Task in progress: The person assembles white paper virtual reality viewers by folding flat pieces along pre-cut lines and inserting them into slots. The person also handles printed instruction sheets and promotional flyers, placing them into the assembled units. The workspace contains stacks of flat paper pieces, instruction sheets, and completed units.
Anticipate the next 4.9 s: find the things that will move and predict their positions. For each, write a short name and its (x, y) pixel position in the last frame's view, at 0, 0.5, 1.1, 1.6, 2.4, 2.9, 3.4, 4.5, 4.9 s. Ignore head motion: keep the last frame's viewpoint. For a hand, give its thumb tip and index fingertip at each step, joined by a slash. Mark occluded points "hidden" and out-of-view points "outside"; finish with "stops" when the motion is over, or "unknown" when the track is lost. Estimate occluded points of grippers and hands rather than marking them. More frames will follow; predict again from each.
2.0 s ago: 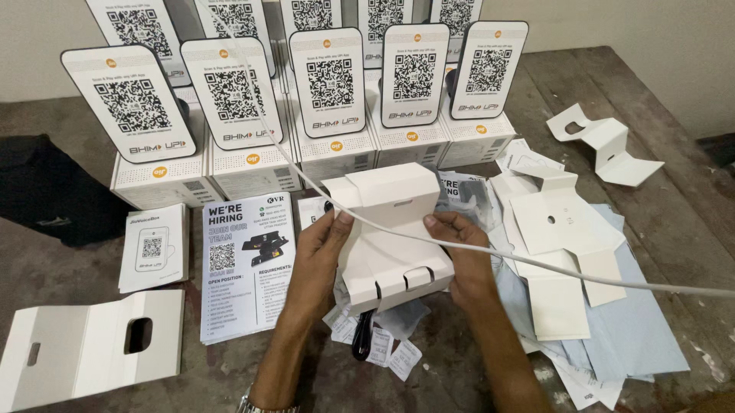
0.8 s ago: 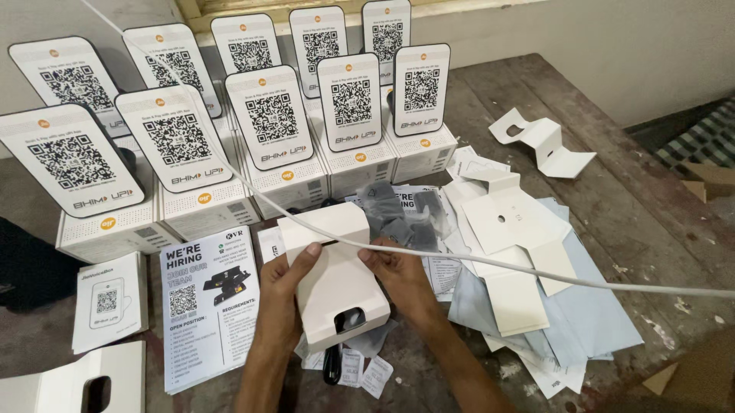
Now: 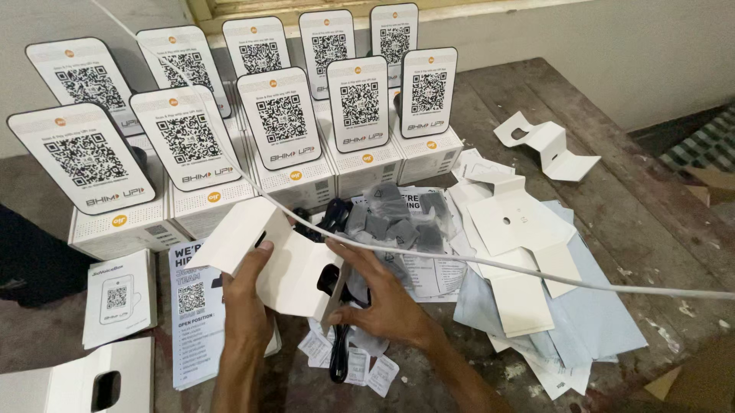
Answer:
stack of white slotted cardboard inserts: (279, 262) (282, 256) (263, 266) (275, 257) (282, 259) (275, 262) (240, 285) (83, 363) (85, 388)
left hand: (266, 249)/(267, 235) (267, 247)/(266, 216) (235, 251)/(259, 213) (167, 252)/(217, 201) (202, 263)/(222, 220) (195, 266)/(218, 222) (131, 285)/(159, 245) outside outside
right hand: (330, 326)/(334, 244) (332, 323)/(322, 254) (322, 331)/(318, 258) (327, 325)/(324, 256) (328, 320)/(324, 260) (324, 327)/(319, 264) (296, 380)/(286, 294) outside/(93, 376) outside/(72, 362)

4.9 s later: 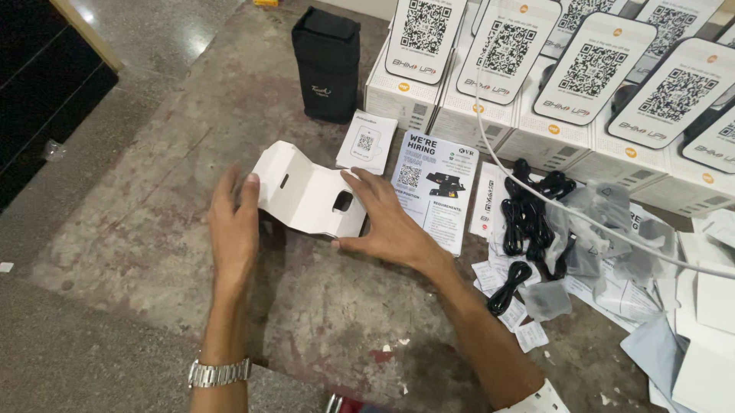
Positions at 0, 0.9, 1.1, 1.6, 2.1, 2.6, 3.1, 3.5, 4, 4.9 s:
stack of white slotted cardboard inserts: (307, 195) (307, 194) (308, 191) (328, 194) stops
white cardboard insert with round hole: (714, 301) (714, 301) (714, 301) (714, 301) (714, 301) (714, 301) (733, 301) (730, 291) (673, 266) (643, 302)
left hand: (248, 177)/(233, 165) (274, 175)/(263, 156) (273, 176)/(261, 160) (309, 170)/(301, 148) (600, 243)/(610, 223) (719, 315)/(726, 299) (704, 313)/(704, 286) (717, 264)/(702, 262) (693, 219)/(684, 218) (711, 278)/(685, 252)
right hand: (336, 248)/(347, 170) (331, 247)/(353, 176) (332, 247)/(354, 177) (385, 237)/(396, 195) (581, 286)/(586, 271) outside outside outside outside outside

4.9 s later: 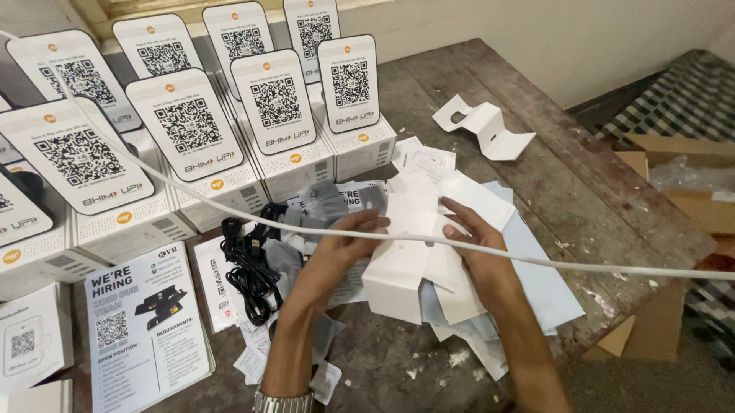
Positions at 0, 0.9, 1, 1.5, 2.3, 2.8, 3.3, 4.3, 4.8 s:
white cardboard insert with round hole: (408, 247) (372, 230) (371, 230) (359, 238) (279, 274) (265, 273) (271, 269) (277, 262) (275, 280)
white cardboard insert with round hole: (459, 270) (436, 232) (434, 227) (455, 214) (281, 255) (282, 252) (311, 236) (330, 227) (298, 242)
left hand: (380, 237)/(373, 214) (362, 223)/(361, 198) (361, 223)/(360, 199) (341, 227)/(341, 205) (230, 245)/(236, 239) (240, 236)/(246, 237) (218, 233)/(222, 221) (222, 233)/(211, 222) (228, 233)/(225, 225)
right hand: (444, 230)/(445, 204) (445, 255)/(458, 240) (447, 251)/(454, 234) (477, 223)/(481, 204) (323, 268)/(315, 256) (301, 206)/(305, 197) (329, 194)/(330, 193) (343, 176)/(339, 176) (318, 185)/(313, 185)

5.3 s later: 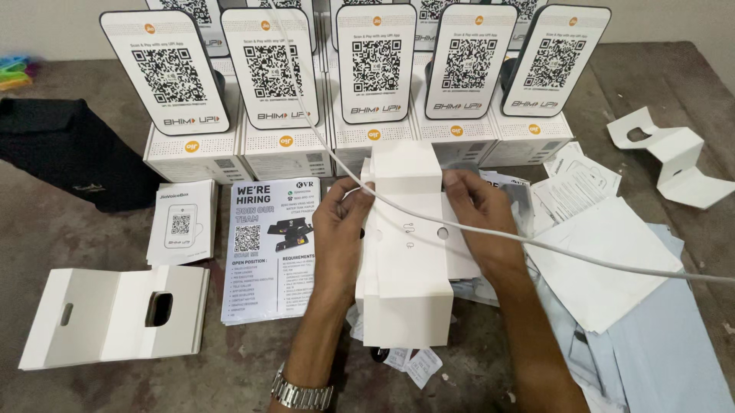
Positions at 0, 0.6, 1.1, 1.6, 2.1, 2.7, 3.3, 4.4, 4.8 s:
white cardboard insert with round hole: (411, 237) (411, 241) (399, 251) (400, 261) (408, 241) (350, 203) (381, 197) (374, 198) (370, 197)
left hand: (370, 190)/(375, 183) (392, 195)/(394, 186) (389, 200)/(395, 195) (392, 202)/(384, 193) (405, 205)/(399, 200) (316, 179)/(333, 180) (346, 195)/(364, 199) (350, 186)/(354, 167) (345, 187)/(355, 168)
right hand: (448, 178)/(434, 186) (430, 190)/(431, 192) (409, 203)/(426, 160) (414, 213)/(418, 192) (427, 198)/(431, 183) (392, 262)/(401, 195) (405, 228)/(390, 209) (398, 219)/(395, 198) (393, 218)/(394, 186)

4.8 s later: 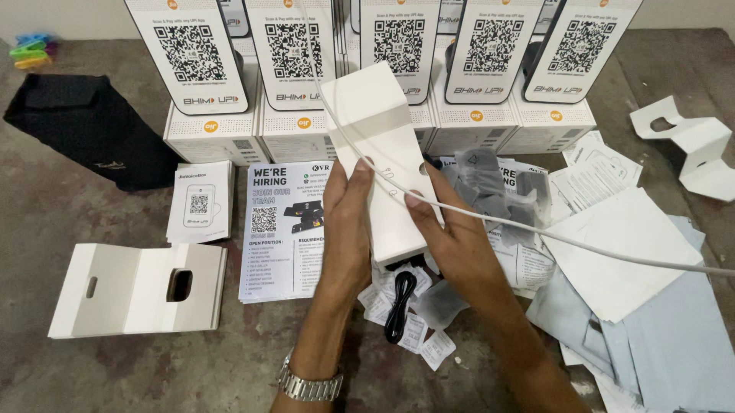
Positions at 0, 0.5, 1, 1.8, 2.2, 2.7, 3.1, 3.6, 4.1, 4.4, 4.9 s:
white cardboard insert with round hole: (388, 174) (387, 197) (394, 206) (304, 327) outside outside outside outside outside outside outside
left hand: (363, 163)/(373, 145) (366, 149)/(343, 128) (358, 155)/(353, 167) (255, 244)/(271, 207) (156, 326)/(149, 293) (28, 383)/(31, 363) (22, 373)/(48, 345) outside outside outside outside
right hand: (412, 196)/(413, 164) (411, 198)/(417, 161) (460, 178)/(422, 169) (384, 246)/(372, 221) (293, 313)/(284, 284) outside/(181, 354) outside/(160, 345) outside/(162, 328) outside/(141, 345) outside/(149, 327) (135, 392)/(182, 319)

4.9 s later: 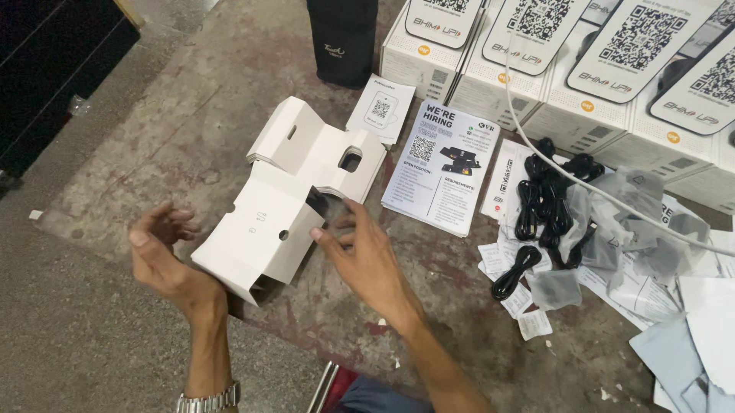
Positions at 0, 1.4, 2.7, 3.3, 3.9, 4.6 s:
white cardboard insert with round hole: (258, 225) (258, 225) (533, 241) outside outside outside
left hand: (136, 236)/(175, 211) (170, 224)/(188, 226) (481, 223)/(473, 212) outside outside outside
right hand: (315, 232)/(349, 200) (342, 267)/(345, 240) (539, 263)/(540, 223) outside outside outside

